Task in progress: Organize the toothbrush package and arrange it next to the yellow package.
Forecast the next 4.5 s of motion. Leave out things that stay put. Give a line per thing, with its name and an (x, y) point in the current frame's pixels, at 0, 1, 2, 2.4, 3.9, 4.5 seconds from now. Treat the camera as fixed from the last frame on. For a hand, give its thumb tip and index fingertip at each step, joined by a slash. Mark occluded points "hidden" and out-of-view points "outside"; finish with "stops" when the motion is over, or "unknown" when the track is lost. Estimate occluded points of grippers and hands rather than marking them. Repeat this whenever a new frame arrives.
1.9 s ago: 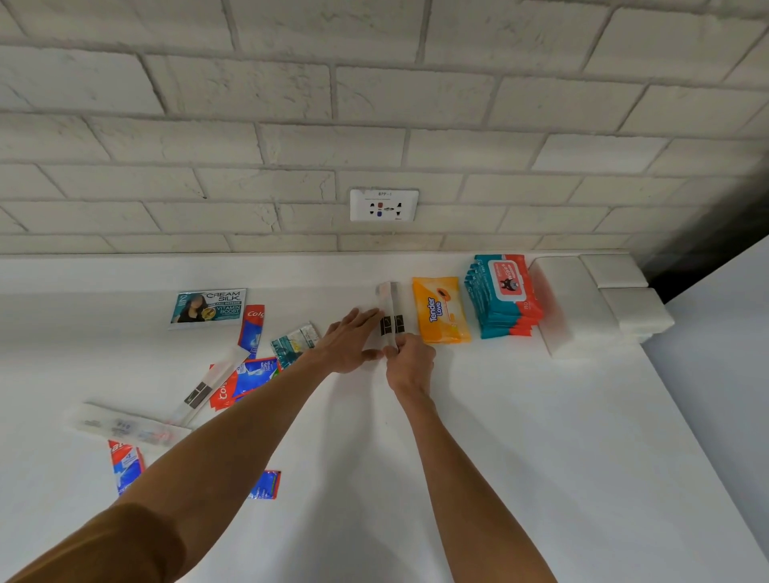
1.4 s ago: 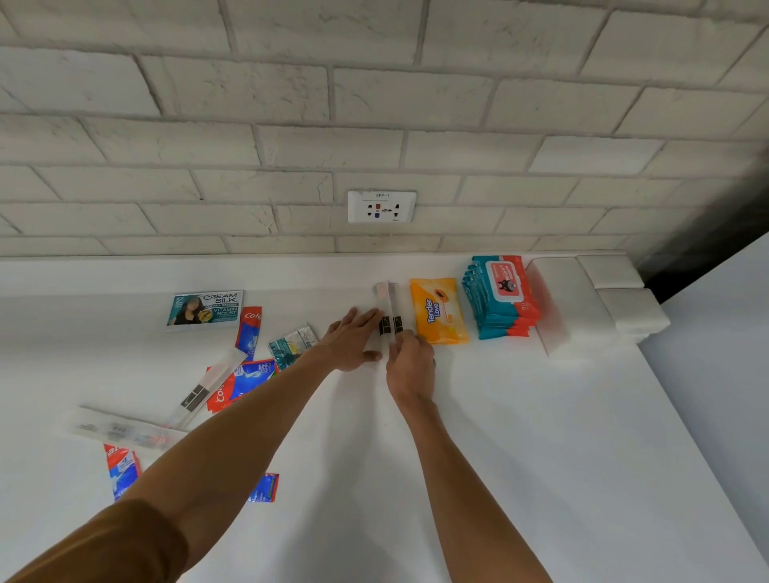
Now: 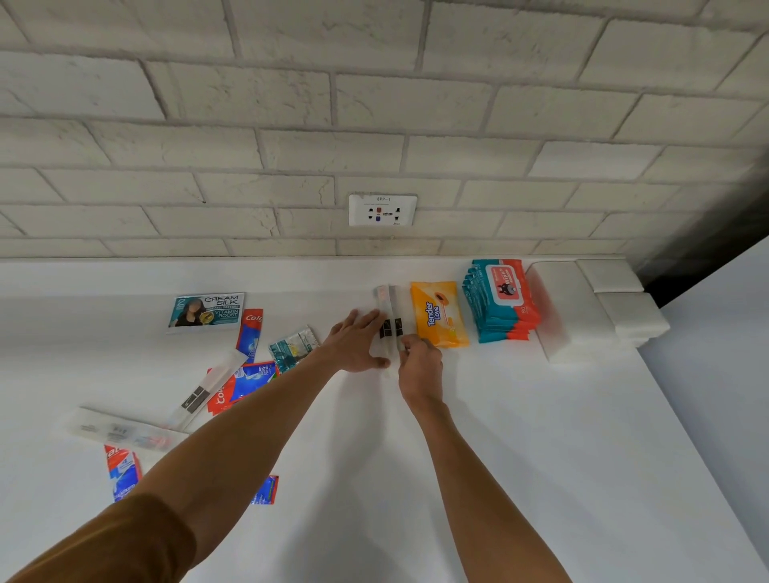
clear toothbrush package: (123, 432) (123, 432) (112, 441) (113, 441) (285, 436) (378, 387)
left hand: (390, 362)/(381, 311) (261, 394)/(261, 370) (103, 464)/(116, 439) (96, 450)/(105, 438) (271, 450)/(277, 435) (378, 400)/(376, 396)
right hand: (406, 352)/(403, 341) (314, 388)/(316, 371) (130, 470)/(146, 437) (130, 441)/(141, 428) (308, 380)/(320, 374) (380, 391)/(384, 389)

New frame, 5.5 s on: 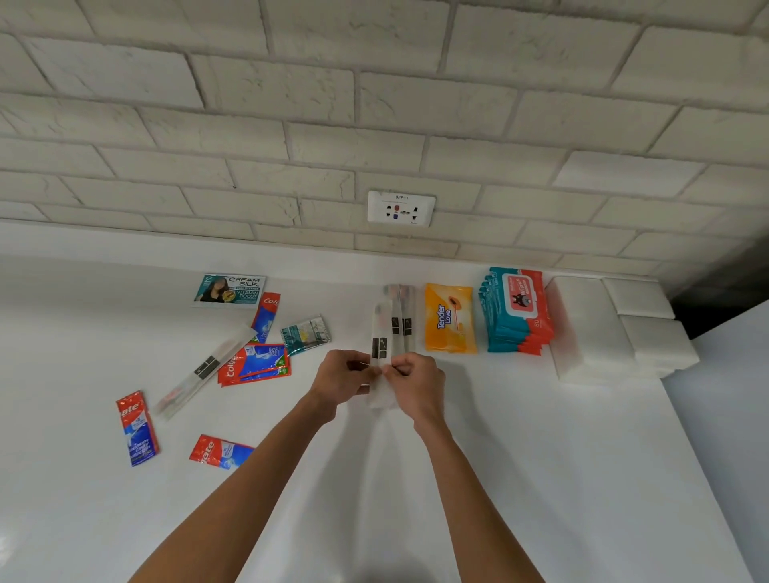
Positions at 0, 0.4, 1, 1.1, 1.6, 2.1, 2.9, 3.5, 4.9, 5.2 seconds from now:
clear toothbrush package: (380, 349) (381, 326) stops
left hand: (380, 371)/(372, 364) (376, 347)/(375, 340) (375, 342)/(377, 327) (375, 342)/(377, 329) (375, 339)/(380, 324) (374, 338)/(382, 321) (372, 335)/(382, 327) (322, 346)/(323, 332) (169, 404)/(166, 402) (167, 430)/(169, 423)
right hand: (386, 367)/(390, 363) (388, 341)/(390, 338) (398, 337)/(404, 330) (400, 338)/(407, 330) (399, 347)/(407, 337) (400, 336)/(404, 327) (397, 336)/(401, 328) (361, 354)/(366, 336) (183, 398)/(184, 396) (176, 391)/(185, 390)

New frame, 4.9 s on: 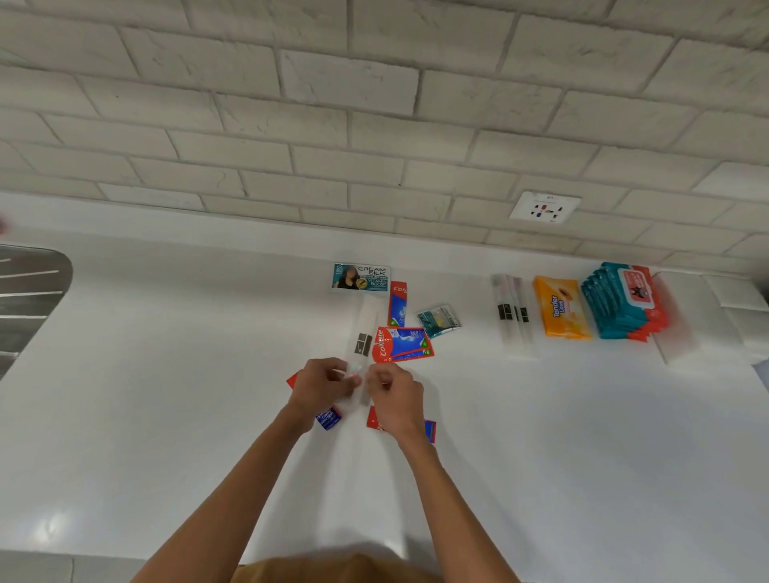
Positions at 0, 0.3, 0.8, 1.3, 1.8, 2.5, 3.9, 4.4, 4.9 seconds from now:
clear toothbrush package: (363, 344) (383, 352) (451, 362) (517, 367) (534, 370) (522, 347) (499, 311) stops
left hand: (362, 377)/(354, 376) (383, 397)/(376, 393) (412, 394)/(411, 387) (471, 347)/(466, 345) (528, 340)/(516, 349) (527, 353)/(519, 349) (506, 340)/(498, 307) stops
right hand: (370, 372)/(368, 371) (379, 365)/(383, 365) (459, 358)/(466, 380) (556, 384)/(554, 383) (549, 397)/(551, 400) (530, 360)/(533, 360) (509, 317)/(509, 314) (520, 321)/(521, 313) (511, 322)/(512, 316)

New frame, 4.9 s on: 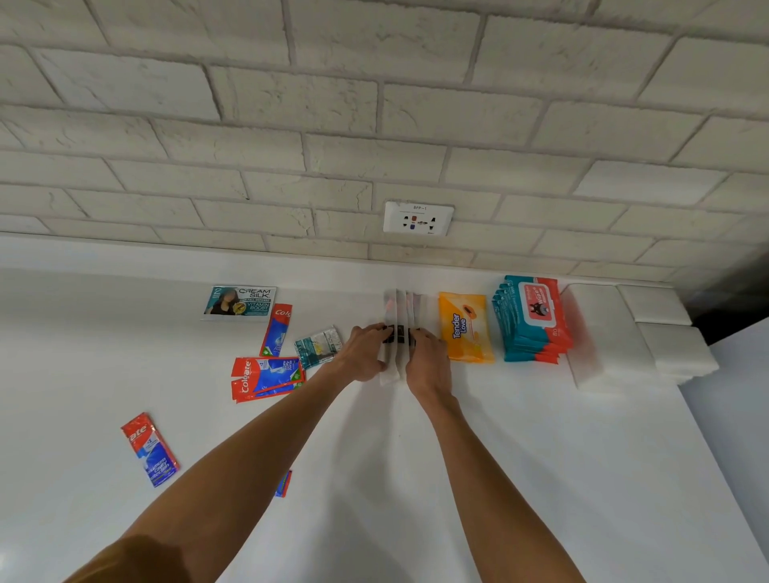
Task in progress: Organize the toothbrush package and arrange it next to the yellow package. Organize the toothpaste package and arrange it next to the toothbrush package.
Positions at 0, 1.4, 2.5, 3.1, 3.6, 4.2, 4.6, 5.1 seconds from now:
red and blue toothpaste sachet: (276, 329) (276, 329) (295, 333) (297, 345) (318, 332) (332, 314) stops
red and blue toothpaste sachet: (266, 371) (274, 372) (286, 395) stops
red and blue toothpaste sachet: (267, 385) (262, 388) (259, 421) stops
red and blue toothpaste sachet: (270, 392) (260, 395) (246, 429) stops
teal and silver foil sachet: (318, 347) (318, 347) (232, 404) (146, 451) stops
left hand: (387, 363)/(391, 326) (248, 371)/(246, 363) (286, 360)/(291, 339) (287, 371)/(288, 347) (305, 360)/(312, 331) (312, 355)/(323, 328) stops
right hand: (403, 346)/(406, 338) (282, 370)/(290, 354) (283, 404)/(292, 388) (289, 376)/(303, 355) (308, 368)/(318, 343) (324, 348)/(335, 322) stops

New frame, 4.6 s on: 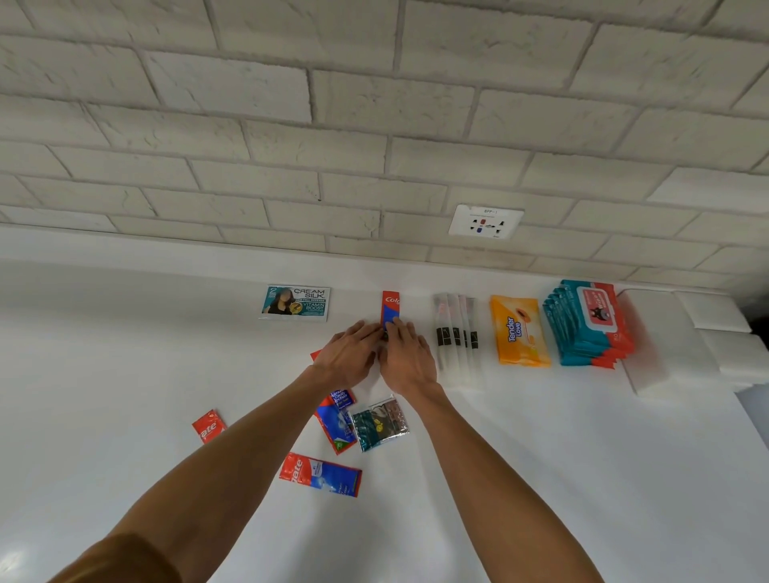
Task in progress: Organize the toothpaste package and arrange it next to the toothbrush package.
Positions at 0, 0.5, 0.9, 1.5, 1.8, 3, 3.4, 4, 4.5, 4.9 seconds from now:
red and blue toothpaste sachet: (340, 394) (340, 394) (340, 394) (333, 376) (343, 378) (413, 337) (416, 319) (413, 312) stops
left hand: (375, 354)/(384, 328) (374, 355)/(383, 327) (344, 344)/(344, 324) (327, 391)/(320, 367) (339, 396)/(329, 368) (384, 357)/(385, 323) (392, 355)/(393, 322) stops
right hand: (381, 348)/(392, 322) (379, 349)/(391, 322) (368, 351)/(374, 334) (333, 396)/(338, 364) (341, 399)/(353, 365) (408, 372)/(416, 333) (410, 355)/(420, 313) (404, 350)/(418, 305) stops

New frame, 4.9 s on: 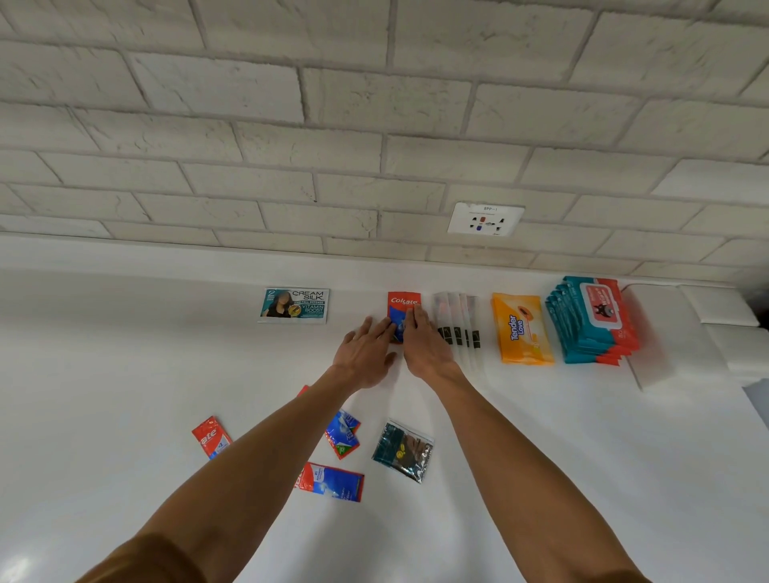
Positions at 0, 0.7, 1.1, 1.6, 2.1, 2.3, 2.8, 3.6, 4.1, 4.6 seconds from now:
red and blue toothpaste sachet: (344, 421) (344, 421) (344, 421) (323, 419) (341, 398) (353, 384) (391, 331) (396, 318) stops
left hand: (394, 354)/(392, 322) (371, 333)/(370, 314) (311, 374)/(313, 369) (313, 395)/(314, 389) (331, 363)/(330, 361) (345, 347)/(345, 344) (383, 348)/(379, 345) (383, 338)/(383, 347) (397, 342)/(395, 324) (400, 337)/(396, 323)
right hand: (408, 349)/(418, 305) (398, 336)/(403, 304) (348, 387)/(355, 369) (328, 437)/(345, 413) (352, 414)/(362, 404) (365, 396)/(372, 390) (397, 344)/(407, 343) (403, 323)/(405, 325) (405, 338)/(414, 321) (408, 342)/(416, 321)

